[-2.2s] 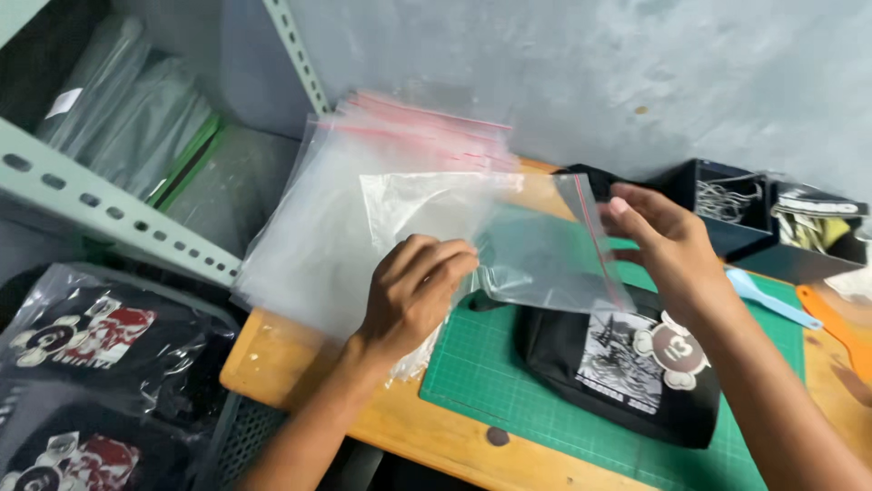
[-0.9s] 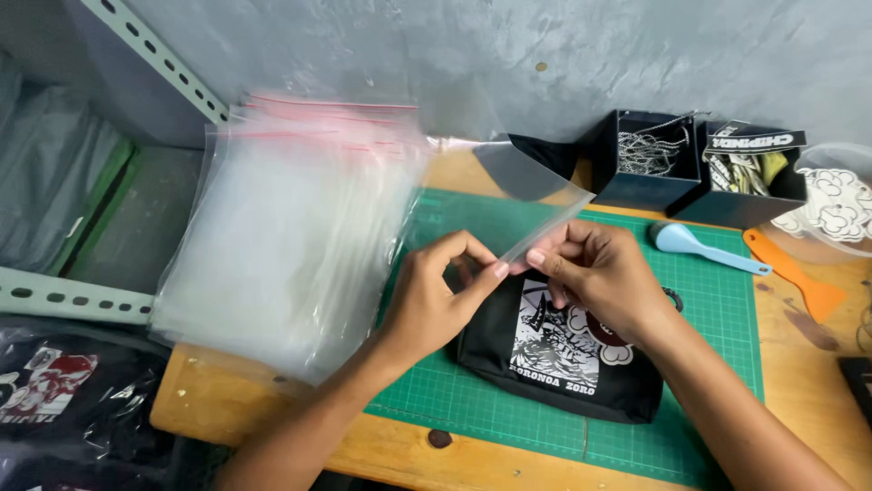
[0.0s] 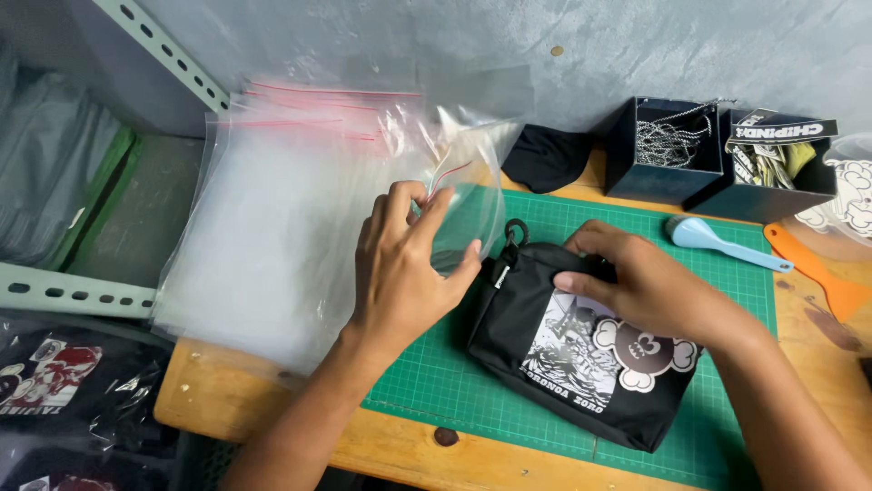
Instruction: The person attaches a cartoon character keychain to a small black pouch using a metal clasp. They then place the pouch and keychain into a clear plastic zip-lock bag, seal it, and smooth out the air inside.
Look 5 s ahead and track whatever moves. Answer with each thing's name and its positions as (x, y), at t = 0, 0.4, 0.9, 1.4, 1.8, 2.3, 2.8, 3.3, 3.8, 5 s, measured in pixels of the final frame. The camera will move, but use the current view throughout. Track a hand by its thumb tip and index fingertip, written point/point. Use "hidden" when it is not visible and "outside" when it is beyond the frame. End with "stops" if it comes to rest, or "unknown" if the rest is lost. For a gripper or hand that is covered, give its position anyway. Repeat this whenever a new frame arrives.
clear zip-lock bag: (461, 177) (460, 163) (469, 169) (474, 165) (475, 164) (485, 166) (491, 177) (503, 198) (497, 197) (495, 175)
black printed pouch: (579, 348) (569, 343) (546, 349) (558, 338) (559, 331) (572, 335) (588, 321) (581, 304) (572, 300) (520, 221)
cartoon skull keychain tag: (644, 348) (646, 348) (649, 364) (671, 355) (684, 357) (698, 361) (729, 378) (717, 364) (717, 364) hidden
left hand: (471, 243)/(453, 194) (482, 242)/(478, 198) (481, 257)/(495, 221) (490, 245)/(502, 215) (465, 252)/(501, 218) (476, 230)/(478, 202) (482, 263)/(513, 233) (503, 297)/(543, 269) (578, 373)/(543, 272) (532, 325)/(517, 249)
right hand: (558, 280)/(562, 270) (562, 285)/(542, 284) (547, 281)/(540, 286) (564, 278)/(565, 273) (563, 273)/(580, 285) (564, 272)/(549, 270) (564, 257)/(553, 219) (582, 234)/(589, 216) (594, 307)/(588, 183) (570, 316)/(579, 190)

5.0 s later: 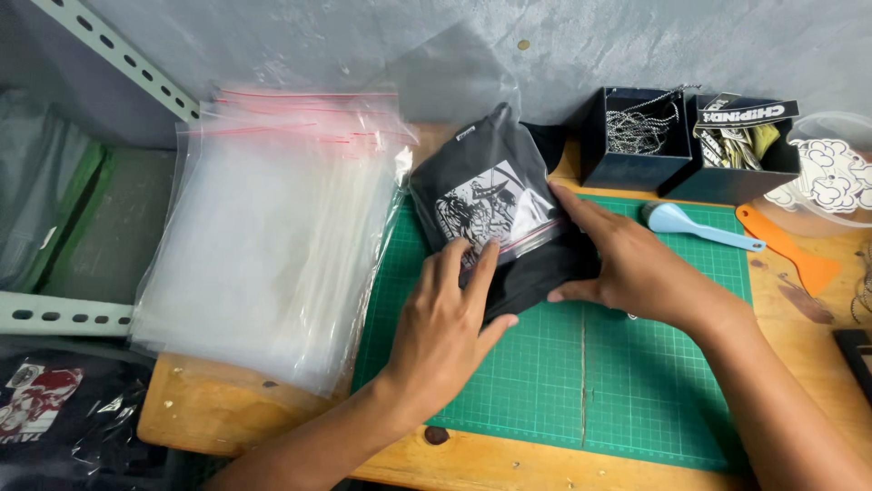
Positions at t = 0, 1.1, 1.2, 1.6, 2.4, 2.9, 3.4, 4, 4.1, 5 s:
clear zip-lock bag: (470, 170) (488, 200) (484, 197) (491, 194) (492, 186) (491, 184) (477, 179) (480, 189) (489, 187) (499, 201)
black printed pouch: (497, 215) (502, 219) (496, 219) (498, 209) (498, 203) (493, 197) (481, 191) (482, 200) (490, 197) (495, 193)
cartoon skull keychain tag: hidden (622, 284) (616, 289) (601, 290) (576, 290) (562, 284) (541, 269) (531, 265) (542, 261) (549, 275)
left hand: (515, 317)/(495, 243) (518, 326)/(507, 309) (518, 321)/(504, 313) (513, 300)/(503, 291) (517, 288)/(524, 287) (545, 308)/(533, 278) (505, 269)/(516, 265) (488, 303)/(453, 241) (503, 296)/(469, 243) (490, 278)/(488, 256)
right hand: (552, 306)/(553, 182) (574, 303)/(582, 220) (568, 298)/(576, 219) (573, 279)/(597, 210) (591, 280)/(607, 253) (583, 269)/(605, 279) (569, 290)/(582, 274) (555, 282)/(576, 208) (563, 273)/(586, 207) (592, 276)/(595, 231)

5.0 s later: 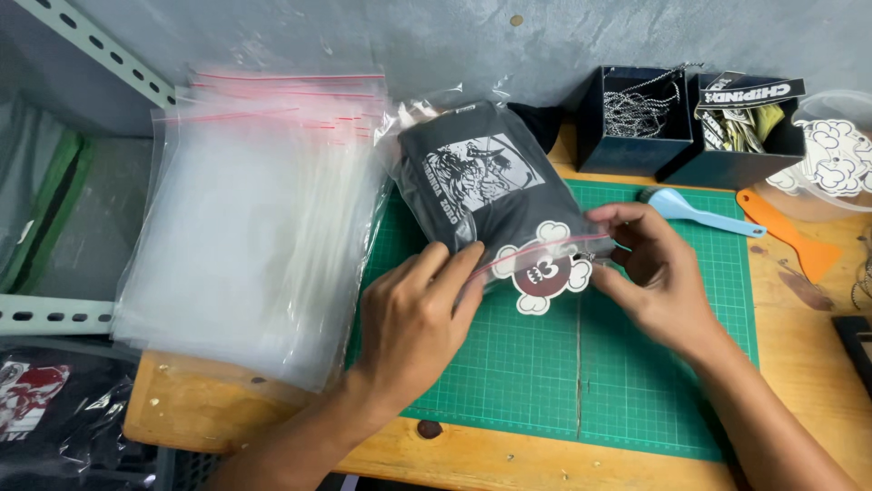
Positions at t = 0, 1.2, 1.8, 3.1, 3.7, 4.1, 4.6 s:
clear zip-lock bag: (490, 188) (494, 199) (500, 216) (496, 224) (491, 231) (484, 236) (480, 240)
black printed pouch: (486, 180) (484, 193) (489, 202) (475, 210) (464, 219) (459, 227) (456, 228)
cartoon skull keychain tag: (542, 269) (538, 240) (539, 265) (518, 230) (506, 232) stops
left hand: (482, 270)/(480, 248) (490, 281)/(492, 248) (507, 316)/(540, 283) (561, 366)/(567, 304) (539, 359)/(573, 327) (555, 382)/(591, 343) (546, 353)/(555, 355)
right hand: (587, 266)/(591, 219) (566, 296)/(598, 186) (582, 285)/(580, 230) (566, 268)/(582, 228) (576, 251)/(587, 226) (593, 241)/(603, 218) (600, 239)/(608, 212)

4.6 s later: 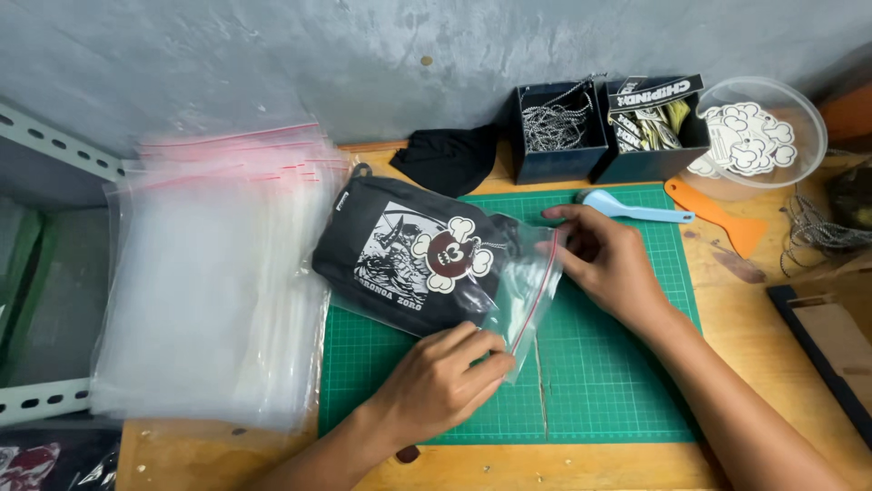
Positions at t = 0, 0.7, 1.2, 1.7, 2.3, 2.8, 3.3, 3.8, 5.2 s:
cartoon skull keychain tag: (451, 254) (455, 252) (462, 248) (458, 228) (458, 228) (458, 250) (461, 247) (452, 247) (459, 226)
small black-and-white sticker: hidden hidden hidden hidden (669, 103) (584, 265) (518, 279) (465, 310) (429, 275)
left hand: (497, 365)/(503, 367) (510, 351)/(507, 362) (539, 339)/(538, 337) (633, 171)/(639, 145) (640, 144)/(656, 96) (563, 357)/(501, 354) (535, 368)/(514, 361) (529, 354)/(507, 349) (525, 327)/(523, 339)
right hand: (539, 247)/(543, 221) (571, 234)/(566, 219) (687, 122)/(692, 127) (657, 140)/(670, 143) (684, 102)/(689, 101) (600, 252)/(591, 256) (539, 280)/(541, 278) (509, 308)/(484, 306) (541, 327)/(561, 352)

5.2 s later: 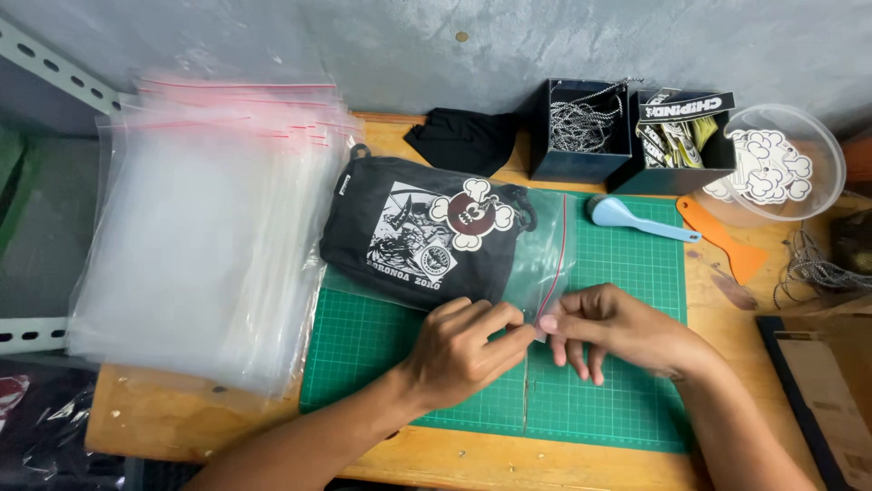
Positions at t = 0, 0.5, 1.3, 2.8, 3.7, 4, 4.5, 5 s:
clear zip-lock bag: (443, 239) (444, 241) (449, 252) (456, 284) (458, 286) stops
black printed pouch: (420, 232) (419, 234) (426, 244) (437, 282) stops
cartoon skull keychain tag: (471, 214) (473, 217) (481, 223) (479, 246) (475, 248) (473, 250) (476, 258) (486, 256)
small black-and-white sticker: (435, 259) (435, 260) (439, 270) (457, 323) (460, 315) stops
light blue plastic scoop: (639, 222) (639, 222) (639, 222) (639, 222) (639, 222) (639, 222) (639, 222) (657, 242)
left hand: (525, 326)/(522, 337) (532, 336)/(512, 361) (538, 351)/(512, 370) (459, 288)/(457, 226) (460, 289)/(456, 224) (462, 283)/(455, 226) (460, 283)/(454, 220) (530, 393)/(548, 372)
right hand: (539, 326)/(554, 353) (536, 317)/(544, 328) (546, 291)/(566, 314) (455, 301)/(454, 236) (463, 293)/(457, 235) (463, 291)/(457, 231) (491, 279)/(490, 223) (569, 210)/(572, 236)

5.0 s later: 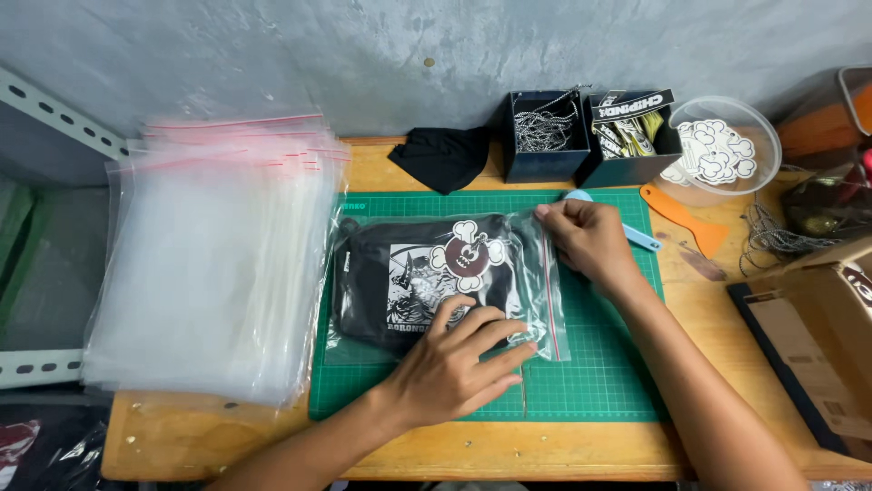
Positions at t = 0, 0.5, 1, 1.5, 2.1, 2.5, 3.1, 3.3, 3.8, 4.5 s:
clear zip-lock bag: (447, 289) (444, 287) (444, 288) (443, 288) (447, 284) (448, 286) (445, 291) (450, 295) (450, 296) (409, 308)
black printed pouch: (426, 286) (422, 288) (423, 288) (422, 288) (425, 287) (427, 288) (424, 291) (428, 296) (433, 296) (397, 302)
cartoon skull keychain tag: (467, 255) (469, 261) (470, 266) (472, 268) (472, 266) (476, 270) (481, 275) (500, 265) (474, 270) (432, 285)
small black-and-white sticker: (446, 309) (444, 312) (442, 305) (441, 305) (446, 304) (449, 306) (448, 312) (455, 324) (452, 320) (422, 328)
left hand: (517, 371)/(530, 348) (516, 220)/(523, 205) (535, 208)/(538, 209) (533, 205)/(529, 215) (534, 206)/(534, 213) (533, 211)/(538, 219) (535, 210)/(541, 217) (509, 243)/(509, 221) (372, 243)/(372, 238) (356, 267)/(339, 217)
right hand: (539, 207)/(544, 230) (547, 215)/(542, 226) (548, 218)/(539, 219) (544, 221)/(538, 226) (542, 225)/(543, 235) (546, 250)/(549, 258) (552, 292)/(560, 306) (573, 274)/(582, 298) (502, 225)/(501, 218) (392, 209)/(387, 211)

